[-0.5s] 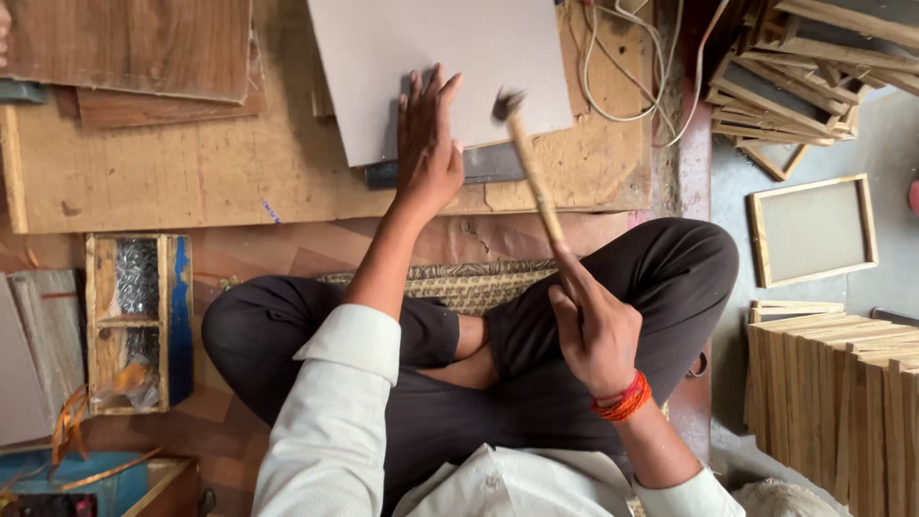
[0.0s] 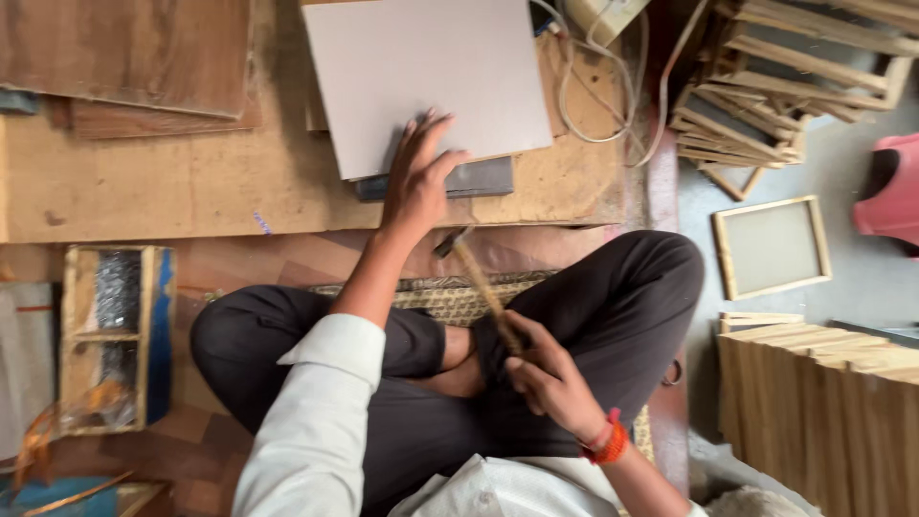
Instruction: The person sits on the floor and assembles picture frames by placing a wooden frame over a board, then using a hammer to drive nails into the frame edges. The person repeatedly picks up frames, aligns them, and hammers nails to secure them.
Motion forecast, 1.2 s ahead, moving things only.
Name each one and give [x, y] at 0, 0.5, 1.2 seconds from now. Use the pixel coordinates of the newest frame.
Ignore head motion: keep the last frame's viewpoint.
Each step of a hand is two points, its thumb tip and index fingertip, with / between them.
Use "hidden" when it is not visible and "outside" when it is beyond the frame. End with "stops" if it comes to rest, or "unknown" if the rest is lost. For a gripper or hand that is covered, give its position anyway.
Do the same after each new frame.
wooden-handled hammer: [487, 294] [474, 323] [474, 323]
left hand: [433, 165]/[462, 152] [348, 177]/[332, 162] [356, 156]/[342, 136]
right hand: [512, 362]/[507, 313] [534, 154]/[556, 119] [426, 247]/[422, 210]

